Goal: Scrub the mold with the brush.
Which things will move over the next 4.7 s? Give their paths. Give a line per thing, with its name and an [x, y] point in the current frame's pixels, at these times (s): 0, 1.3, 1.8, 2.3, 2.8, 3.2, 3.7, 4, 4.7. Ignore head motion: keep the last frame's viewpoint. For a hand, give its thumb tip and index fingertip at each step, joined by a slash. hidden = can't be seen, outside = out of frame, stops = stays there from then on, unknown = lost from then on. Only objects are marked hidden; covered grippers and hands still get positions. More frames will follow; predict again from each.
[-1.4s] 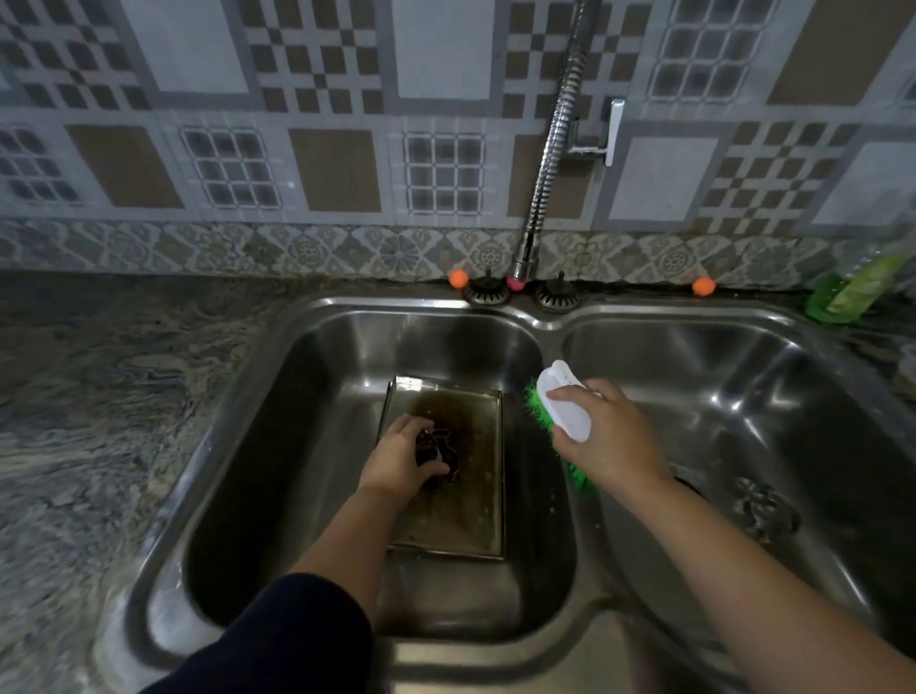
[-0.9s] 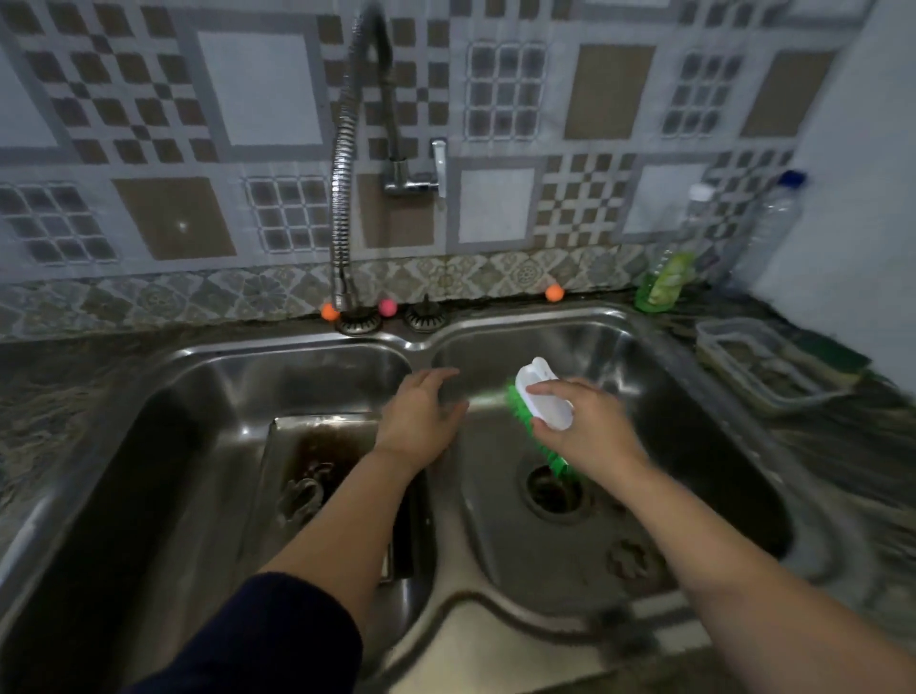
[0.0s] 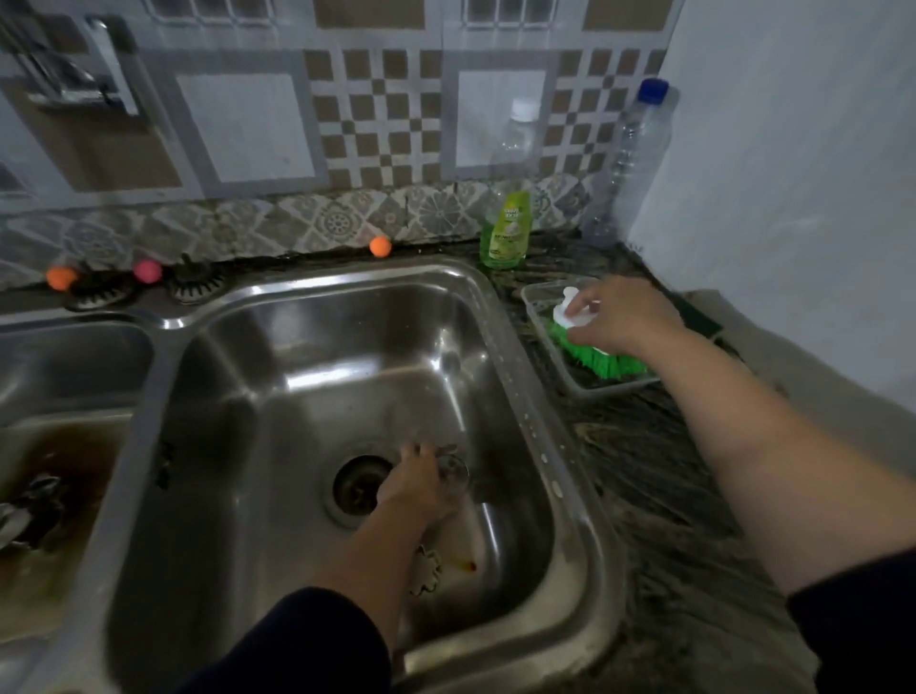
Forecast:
white scrub brush with green bristles: [590, 336] [304, 371] [285, 379] [278, 384] [232, 395] [224, 398] [102, 401] [72, 406] [60, 459]
heart-shaped metal cookie mold: hidden [249, 414] [247, 402] [231, 386] [215, 386] [157, 389] [90, 411] [23, 422] outside
left hand: [461, 493]/[429, 443] [248, 371]/[294, 394] [289, 415]/[267, 371] [288, 404]/[259, 336] [272, 406]/[213, 312] [215, 410]/[165, 353] [134, 435]/[112, 364] [86, 443]/[58, 375] outside
right hand: [563, 325]/[558, 314] [301, 409]/[291, 373] [280, 411]/[268, 372] [280, 425]/[259, 383] [231, 423]/[205, 383] [212, 409]/[192, 378] [92, 419]/[68, 379] [62, 435]/[46, 390] [50, 491]/[51, 449]

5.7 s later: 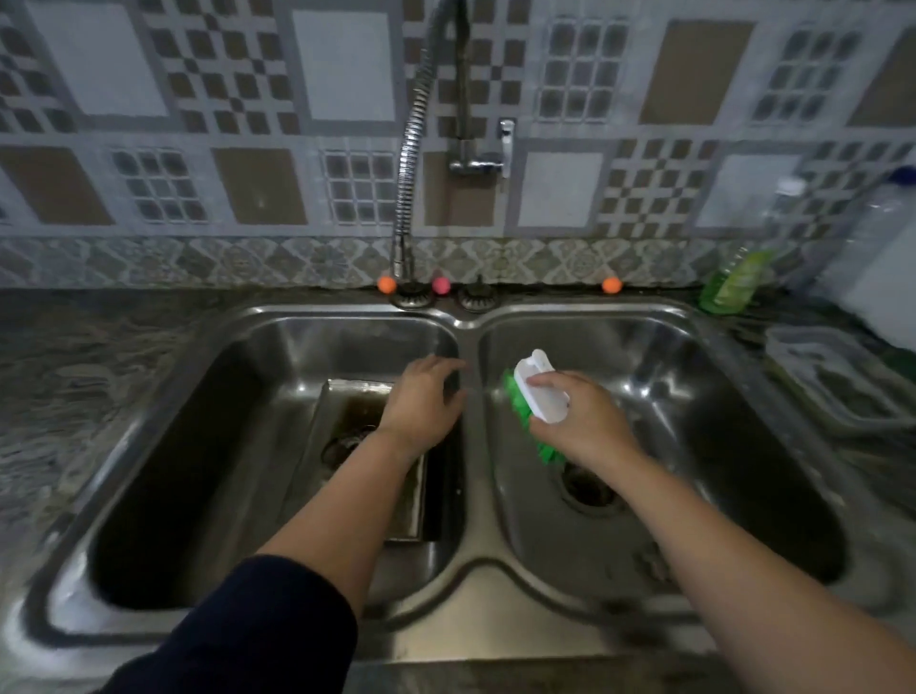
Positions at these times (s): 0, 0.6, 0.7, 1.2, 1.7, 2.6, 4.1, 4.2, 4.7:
white scrub brush with green bristles: [535, 398] [761, 461] [764, 472] [778, 425] [858, 384] [776, 362] [478, 345] [458, 372] [461, 386]
flower-shaped metal cookie mold: [657, 567] [668, 563] [668, 572] [675, 478] [716, 384] [669, 383] [408, 370] [382, 383] [395, 401]
left hand: [464, 390]/[463, 362] [678, 576]/[696, 539] [671, 577]/[700, 547] [692, 492]/[681, 477] [721, 374]/[749, 373] [718, 391]/[681, 371] [433, 386]/[413, 345] [404, 394]/[384, 357] [414, 419]/[407, 393]
right hand: [531, 421]/[527, 379] [759, 495]/[746, 450] [763, 503]/[746, 458] [777, 453]/[762, 397] [856, 379]/[834, 350] [778, 391]/[764, 341] [475, 375]/[474, 329] [455, 399]/[453, 354] [458, 409]/[456, 370]

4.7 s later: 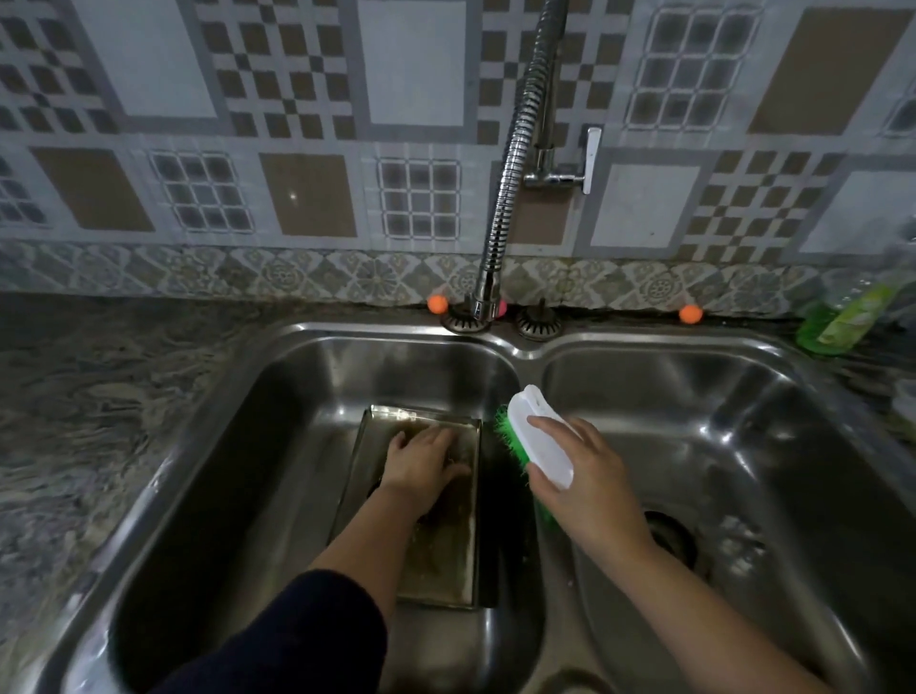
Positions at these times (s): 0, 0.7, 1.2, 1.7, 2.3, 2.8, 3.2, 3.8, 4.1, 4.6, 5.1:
white scrub brush with green bristles: [534, 438] [532, 434] [732, 441] outside outside [882, 452] [749, 453] [720, 445] [744, 429] [735, 436] [689, 429]
flower-shaped metal cookie mold: [449, 444] [460, 461] [456, 468] stops
gingerbread-man metal cookie mold: [740, 545] [740, 545] [740, 545] [740, 545] [752, 535] [761, 490] [662, 459] [645, 431] [649, 425] [666, 429] [621, 429]
left hand: [466, 461]/[457, 427] [470, 453]/[468, 415] [610, 443]/[618, 403] [775, 556]/[744, 515] [766, 550]/[744, 514] [757, 471]/[788, 480] [651, 429]/[682, 434] [635, 406]/[658, 415] [661, 426]/[650, 417] [690, 451]/[688, 396] [651, 441]/[643, 393]
right hand: [530, 466]/[528, 418] [526, 465]/[528, 412] [724, 466]/[727, 408] outside outside [877, 475]/[880, 415] [751, 488]/[754, 411] [716, 479]/[724, 405] [731, 461]/[749, 393] [735, 470]/[741, 397] [699, 464]/[692, 389]

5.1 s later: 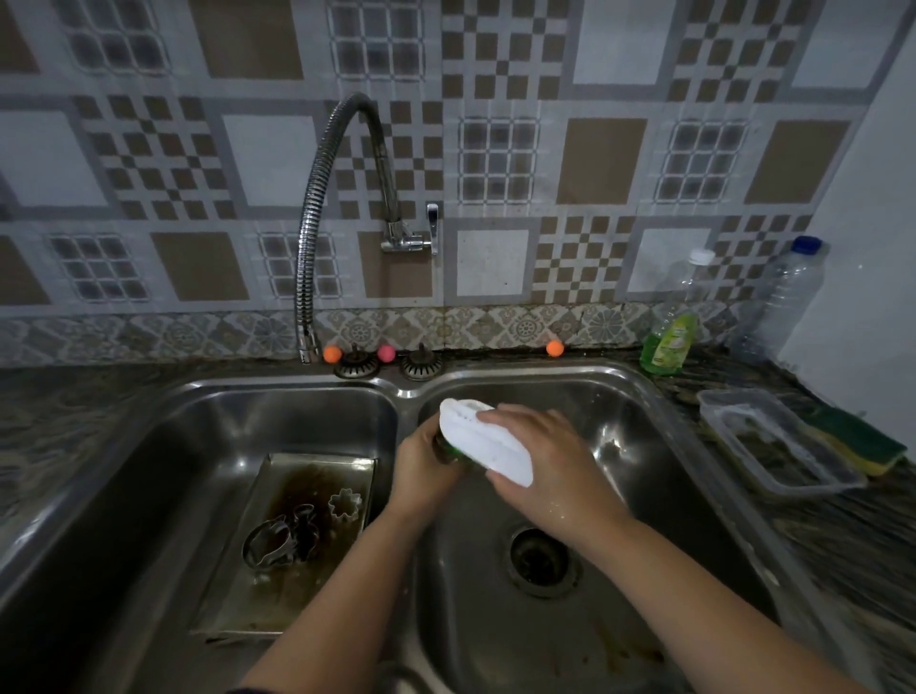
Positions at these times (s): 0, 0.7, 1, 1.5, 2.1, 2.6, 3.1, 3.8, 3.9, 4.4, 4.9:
white scrub brush with green bristles: [482, 441] [419, 456] [370, 453] [298, 478] [336, 496] [385, 490] [381, 488] [608, 499] [686, 518] [883, 572] [867, 574]
gingerbread-man metal cookie mold: [445, 448] [350, 431] [336, 468] [283, 503] [301, 501] [346, 543] [329, 556] stops
left hand: [479, 457]/[468, 416] [380, 441]/[374, 423] [361, 478]/[345, 439] [303, 494]/[299, 483] [324, 509]/[311, 472] [349, 556]/[350, 492] [337, 566]/[346, 505] [514, 498]/[511, 460] [588, 519]/[584, 476] [872, 692]/[795, 589] [849, 670]/[779, 580]
right hand: [493, 469]/[482, 408] [411, 461]/[427, 417] [378, 482]/[367, 422] [310, 504]/[291, 446] [338, 538]/[342, 465] [379, 515]/[384, 435] [375, 517]/[383, 440] [602, 520]/[614, 453] [678, 540]/[690, 473] [878, 595]/[891, 524] [842, 576]/[853, 506]

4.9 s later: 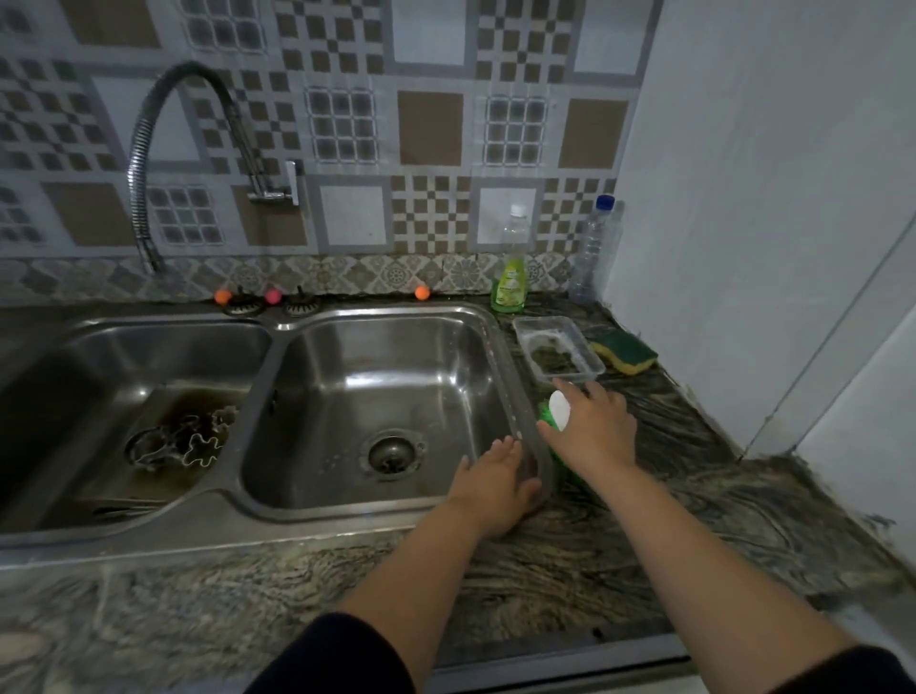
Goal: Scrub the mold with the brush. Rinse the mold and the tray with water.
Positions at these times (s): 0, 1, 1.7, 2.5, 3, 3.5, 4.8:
gingerbread-man metal cookie mold: [202, 451] [202, 451] [202, 451] [202, 451] [202, 451] [193, 446] [173, 344]
left hand: [535, 477]/[515, 433] [138, 242]/[129, 216] [135, 214]/[178, 218] [139, 222]/[163, 228] [159, 291]/[164, 300] [185, 434]/[204, 424] [174, 353]/[166, 331]
right hand: [537, 417]/[559, 374] [237, 280]/[248, 258] [291, 176]/[297, 159] [226, 267]/[223, 253] [196, 345]/[181, 347] [216, 437]/[215, 444] [198, 330]/[202, 333]

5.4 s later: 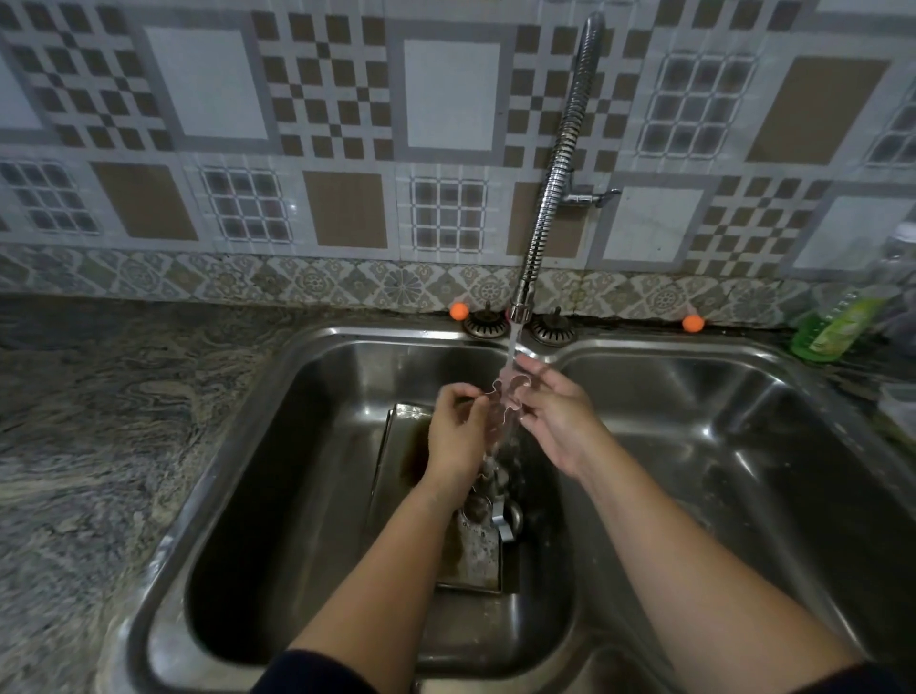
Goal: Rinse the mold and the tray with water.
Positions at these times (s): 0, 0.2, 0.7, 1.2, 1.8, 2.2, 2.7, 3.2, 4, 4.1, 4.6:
heart-shaped metal cookie mold: [507, 519] [507, 519] [507, 519] [507, 519] [507, 519] [507, 519] [507, 519] [507, 519] [481, 505] [478, 507] [503, 430]
gingerbread-man metal cookie mold: [508, 395] [513, 413] [502, 415] [510, 399] [522, 371] [557, 392] [634, 481] [661, 565] [659, 570] [659, 570] hidden
left hand: [486, 399]/[484, 392] [502, 420]/[501, 419] [484, 401]/[493, 394] [495, 393]/[491, 373] [511, 388]/[508, 357] [512, 385]/[534, 371] [509, 377]/[533, 409] [509, 401]/[529, 420] [472, 487]/[482, 479] [467, 488]/[478, 480] [479, 428]/[491, 419]
right hand: [514, 393]/[512, 360] [516, 405]/[501, 384] [527, 409]/[506, 407] [518, 382]/[509, 380] [525, 363]/[526, 344] [544, 371]/[528, 374] [615, 478]/[625, 466] [648, 546]/[653, 534] [498, 508]/[492, 495] [500, 508]/[493, 497] [512, 425]/[500, 404]

